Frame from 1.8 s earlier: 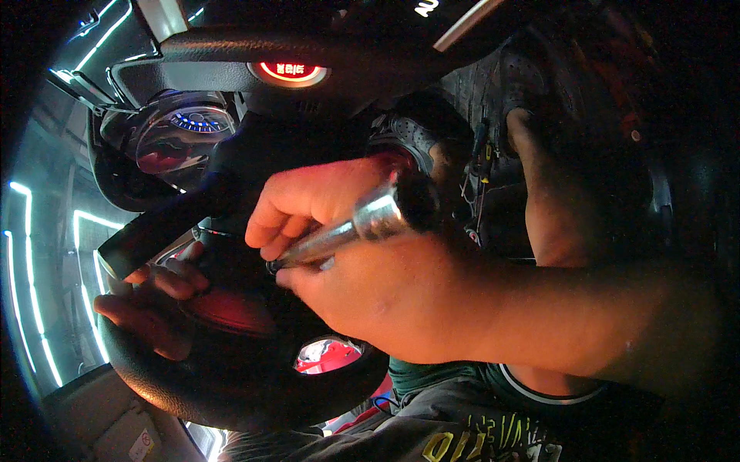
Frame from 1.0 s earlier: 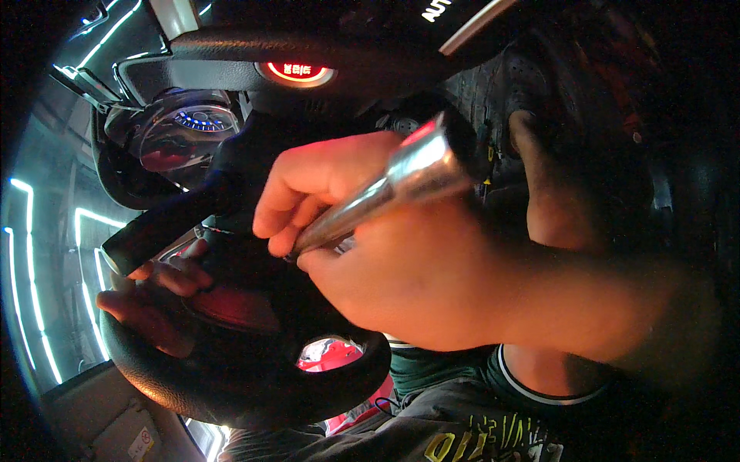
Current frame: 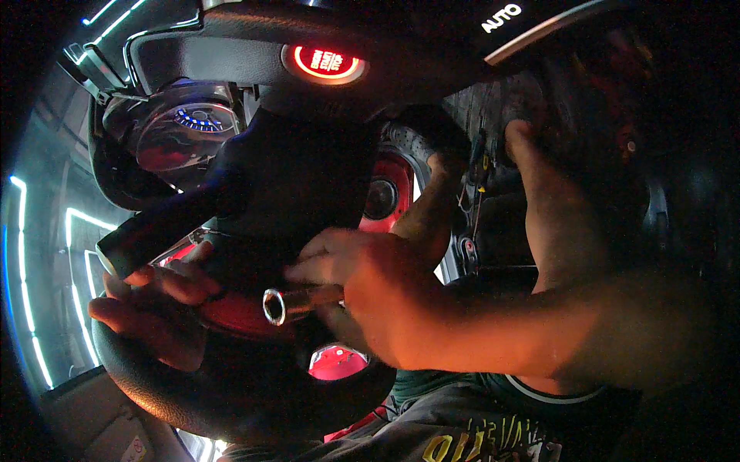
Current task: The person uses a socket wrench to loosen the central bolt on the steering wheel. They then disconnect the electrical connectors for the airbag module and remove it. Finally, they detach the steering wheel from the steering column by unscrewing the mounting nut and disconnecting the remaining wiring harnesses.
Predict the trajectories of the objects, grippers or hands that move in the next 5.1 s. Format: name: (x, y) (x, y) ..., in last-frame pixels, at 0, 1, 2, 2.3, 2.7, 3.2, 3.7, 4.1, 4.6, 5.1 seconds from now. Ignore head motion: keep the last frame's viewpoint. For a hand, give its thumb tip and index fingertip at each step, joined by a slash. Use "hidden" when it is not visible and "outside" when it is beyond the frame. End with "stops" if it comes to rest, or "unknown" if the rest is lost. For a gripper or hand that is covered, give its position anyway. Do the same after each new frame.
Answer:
chrome socket wrench with extension: (305, 301) (301, 273) (484, 172) (508, 159) (542, 187) (555, 182) hidden hidden hidden hidden
black airbag module with red Honda emblem: hidden hidden (265, 331) (265, 331) (265, 331) (265, 331) (265, 331) (265, 331) (278, 291) (278, 315)
left hand: (111, 320)/(130, 257) (114, 334)/(131, 253) (255, 377)/(252, 340) (335, 311)/(342, 302) (355, 293)/(364, 285) (349, 289)/(362, 281) (355, 289)/(368, 280) (332, 339)/(340, 335) (204, 254)/(228, 220) (207, 283)/(204, 249)
right hand: (327, 301)/(304, 279) (307, 300)/(303, 282) (476, 143)/(486, 151) (521, 157)/(528, 162) (516, 165)/(520, 166) (563, 184)/(564, 177) (545, 219)/(550, 198) (491, 295)/(498, 263) (337, 331)/(192, 313) (316, 349)/(184, 307)

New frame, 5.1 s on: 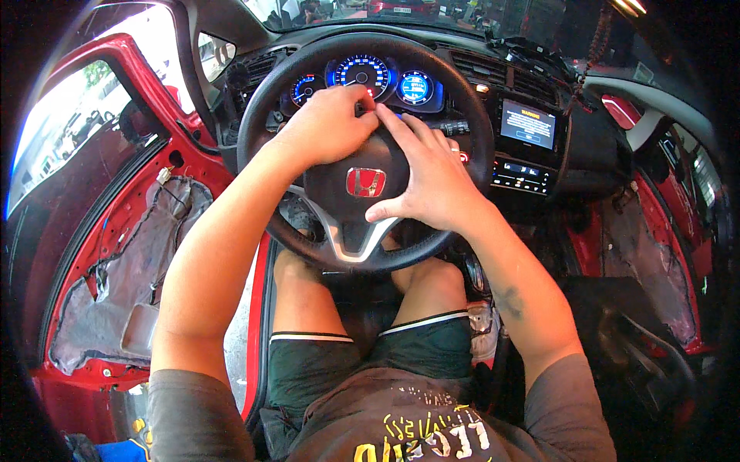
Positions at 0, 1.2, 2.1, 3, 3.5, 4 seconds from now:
black airbag module with red Honda emblem: (362, 176) (368, 179) (400, 127) (437, 106) (433, 108) (420, 109)
left hand: (374, 115)/(363, 104) (341, 195)/(317, 171) (343, 85)/(338, 73) (391, 37)/(381, 18) (390, 29)/(382, 11) (380, 41)/(371, 20)
right hand: (376, 214)/(391, 104) (359, 106)/(379, 127) (407, 66)/(390, 87) (458, 58)/(429, 58) (466, 70)/(424, 60) (466, 76)/(428, 64)

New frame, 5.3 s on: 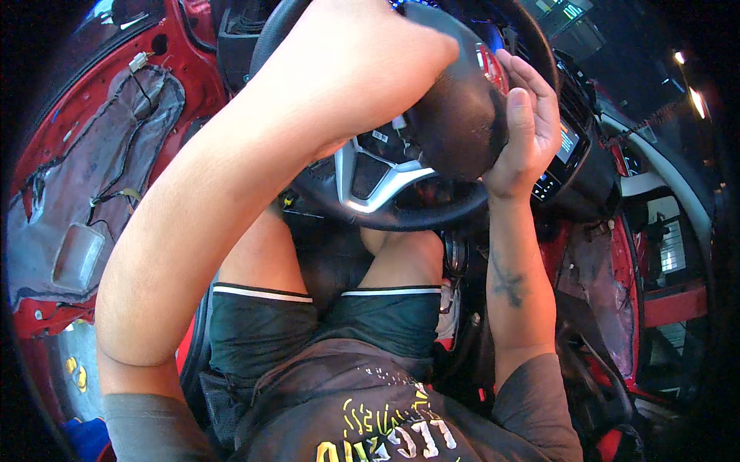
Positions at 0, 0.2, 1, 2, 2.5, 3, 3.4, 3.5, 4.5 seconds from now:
black airbag module with red Honda emblem: (460, 102) (455, 103) (439, 94) (473, 76) (497, 70) (495, 63) (502, 61) (504, 61) (507, 58)
left hand: (449, 40)/outside (457, 58)/outside (412, 109)/(414, 36) outside outside (424, 114)/(425, 122) (450, 76)/(449, 76) (455, 74)/(455, 74) (457, 82)/(457, 80)
right hand: (513, 85)/(516, 58) (485, 103)/(512, 71) (399, 203)/(452, 102) (486, 146)/(505, 55) (552, 66)/(524, 42) (566, 81)/(538, 50) (569, 83)/(542, 52) stops

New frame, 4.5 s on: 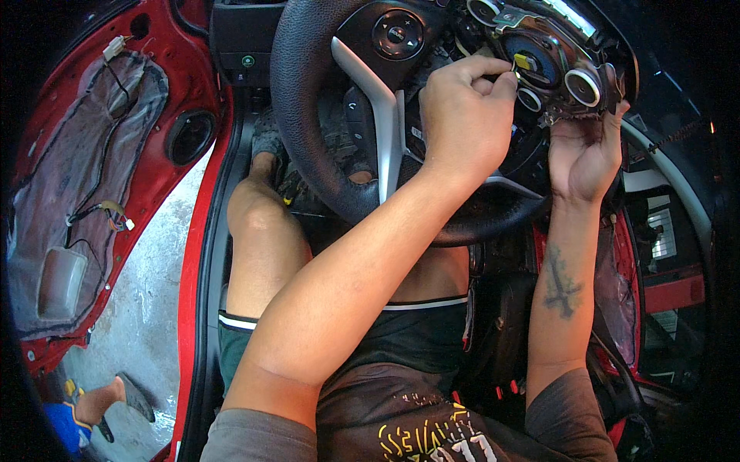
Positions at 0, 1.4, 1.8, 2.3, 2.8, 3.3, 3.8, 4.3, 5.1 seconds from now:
black airbag module with red Honda emblem: (561, 60) (559, 60) (560, 63) (558, 67) (554, 65) (544, 71) (553, 67) (555, 66) (572, 66)
left hand: (511, 80)/(507, 76) (469, 74)/(472, 73) (470, 67)/(477, 73) (480, 72)/(465, 59) (470, 57)/(469, 56) (471, 51)/(475, 47) (478, 53)/(488, 50) (466, 57)/(473, 51) (496, 89)/(491, 88)
right hand: (626, 104)/(597, 63) (626, 108)/(597, 67) (625, 117)/(599, 75) (626, 128)/(600, 83) (622, 137)/(602, 90) (599, 145)/(625, 100) (519, 94)/(614, 96) (520, 90)/(609, 97) (550, 80)/(622, 95)

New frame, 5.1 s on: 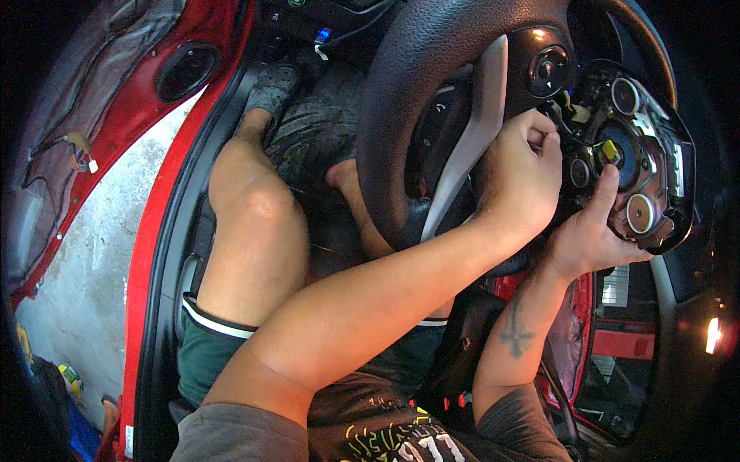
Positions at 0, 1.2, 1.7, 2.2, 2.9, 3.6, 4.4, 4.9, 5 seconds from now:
black airbag module with red Honda emblem: (632, 156) (636, 160) (631, 163) (630, 159) (634, 162) (632, 159) (631, 147) (626, 137) (626, 142)
left hand: (555, 140)/(549, 136) (564, 136)/(558, 112) (571, 123)/(555, 99) (554, 124)/(549, 91) (542, 177)/(534, 178) (577, 121)/(555, 108) (571, 111)/(554, 111) (566, 104)/(546, 105) (568, 110)/(548, 111)
right hand: (611, 160)/(659, 197) (608, 163)/(653, 197) (599, 159)/(648, 210) (596, 160)/(658, 225) (591, 161)/(652, 219) (595, 164)/(658, 209) (606, 154)/(659, 186) (597, 144)/(659, 177) (600, 151)/(659, 183)

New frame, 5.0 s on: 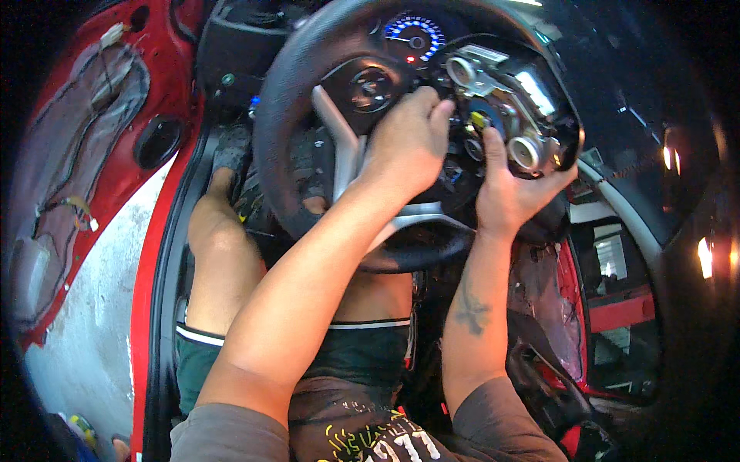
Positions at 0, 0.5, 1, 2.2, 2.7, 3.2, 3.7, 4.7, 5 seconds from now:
left hand: (448, 105)/(435, 113) (444, 109)/(444, 118) (447, 109)/(446, 113) (463, 126)/(456, 120) (461, 125)/(458, 119) (472, 125)/(470, 117) (477, 133)/(468, 118) (462, 131)/(460, 121) (463, 127)/(459, 119)
right hand: (488, 129)/(567, 132) (498, 130)/(569, 133) (498, 130)/(567, 132) (505, 130)/(562, 123) (503, 132)/(560, 125) (500, 132)/(563, 125) (493, 137)/(563, 132) (489, 145)/(567, 145) (491, 145)/(565, 144)

